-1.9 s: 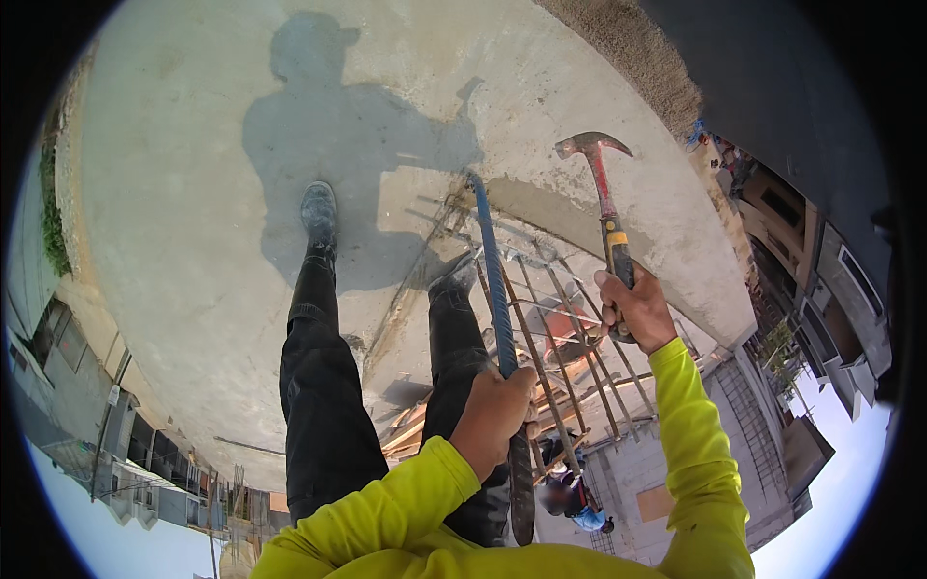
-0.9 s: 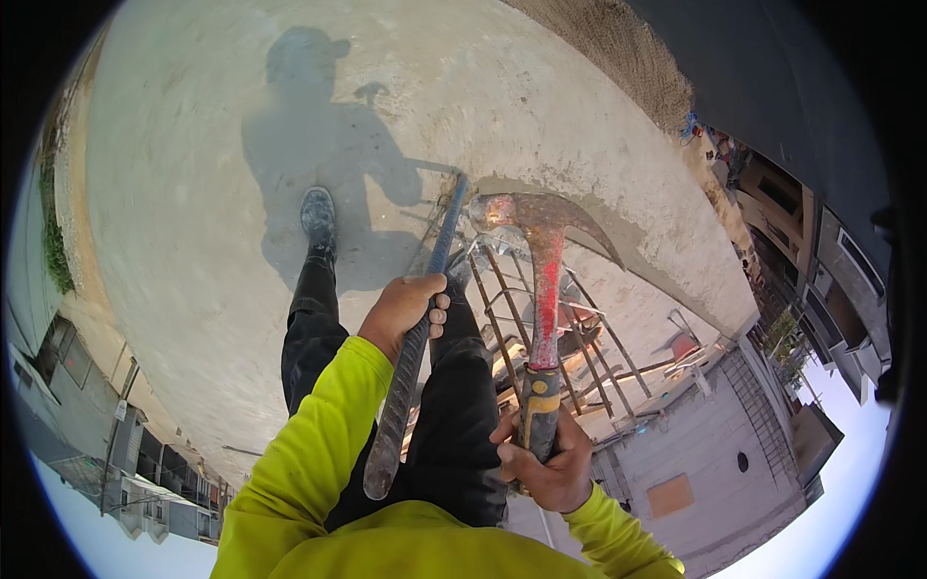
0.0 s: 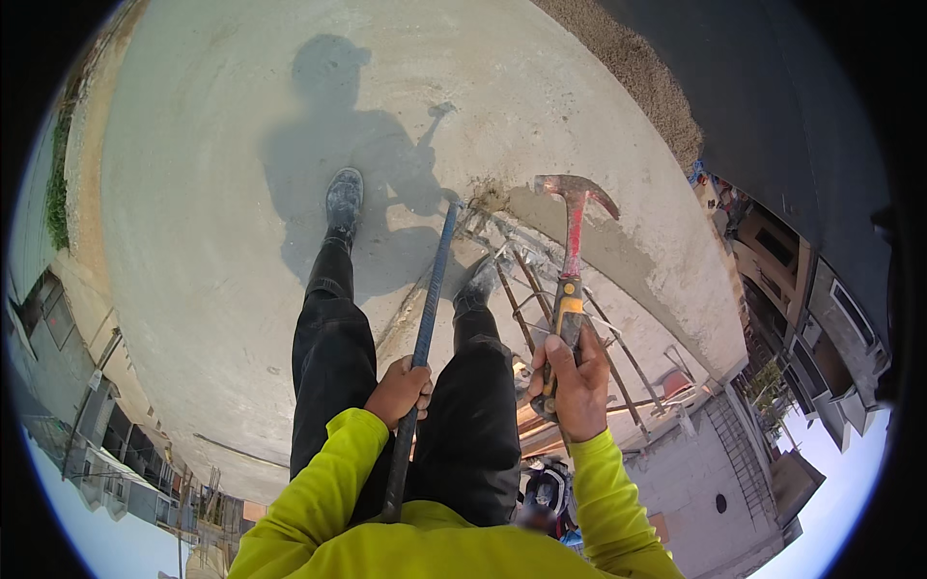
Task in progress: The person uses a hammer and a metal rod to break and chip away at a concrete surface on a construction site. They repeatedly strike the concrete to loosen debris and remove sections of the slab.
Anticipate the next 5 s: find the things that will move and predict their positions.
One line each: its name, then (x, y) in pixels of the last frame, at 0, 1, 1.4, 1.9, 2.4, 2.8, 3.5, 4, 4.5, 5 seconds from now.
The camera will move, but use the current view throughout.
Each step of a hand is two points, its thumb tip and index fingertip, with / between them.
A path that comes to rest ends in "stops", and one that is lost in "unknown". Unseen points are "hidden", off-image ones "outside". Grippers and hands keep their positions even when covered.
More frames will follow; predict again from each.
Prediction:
red claw hammer with black and yellow grip: (571, 278) (538, 170) (535, 171) (540, 147) (556, 95) (549, 132) (533, 133) (511, 203) (541, 194) (667, 221)
blue rebar pry bar: (424, 342) (500, 290) (506, 293) (508, 289) (518, 294) (522, 292) (519, 289) (517, 294) (511, 293) (547, 294)
left hand: (432, 370)/(427, 373) (509, 390)/(494, 383) (519, 386)/(507, 382) (525, 384)/(515, 383) (540, 381)/(530, 382) (549, 375)/(541, 377) (549, 377)/(539, 379) (544, 375)/(534, 378) (540, 370)/(531, 376) (569, 312)/(569, 321)
right hand: (553, 339)/(552, 336) (541, 201)/(548, 196) (540, 193)/(551, 194) (540, 175)/(549, 181) (551, 128)/(558, 139) (554, 160)/(565, 167) (512, 157)/(519, 161) (519, 201)/(529, 198) (557, 230)/(564, 228) (642, 313)/(661, 308)

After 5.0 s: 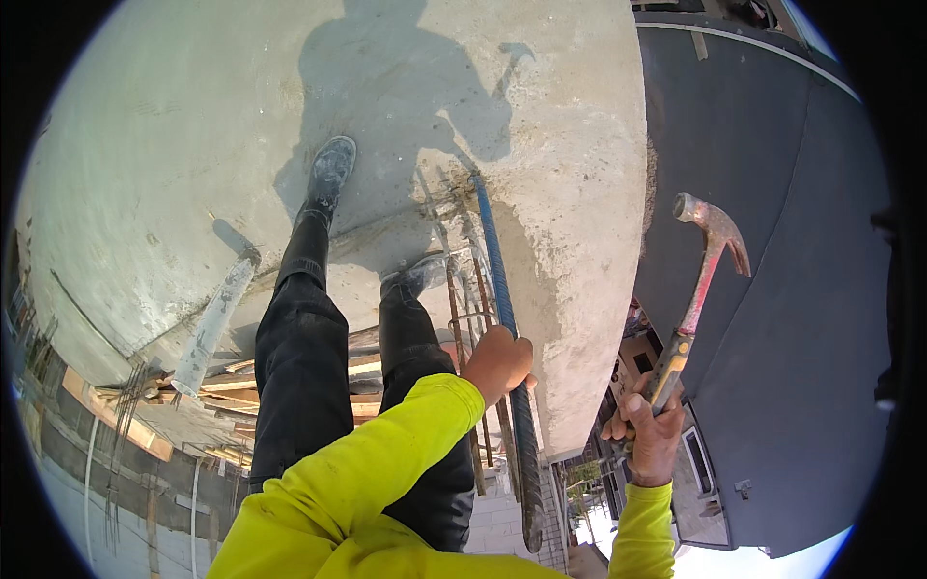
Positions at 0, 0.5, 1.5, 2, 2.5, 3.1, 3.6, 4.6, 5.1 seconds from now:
red claw hammer with black and yellow grip: (685, 330) (759, 478) (833, 416) (532, 217) (515, 191) (616, 141) (580, 275) hidden outside
blue rebar pry bar: (507, 321) (534, 325) (570, 288) (436, 326) (464, 302) (468, 310) (474, 329) (610, 110) (473, 189)
left hand: (522, 350)/(512, 357) (549, 318)/(542, 320) (576, 262)/(580, 273) (437, 362)/(434, 371) (472, 370)/(468, 387) (474, 380)/(467, 393) (486, 352)/(481, 369) (566, 122)/(578, 144) (420, 120)/(409, 119)
right hand: (629, 392)/(634, 393) (612, 547)/(670, 483) (780, 435)/(772, 411) (531, 259)/(543, 258) (519, 237)/(527, 228) (581, 190)/(588, 193) (559, 342)/(575, 342) unknown

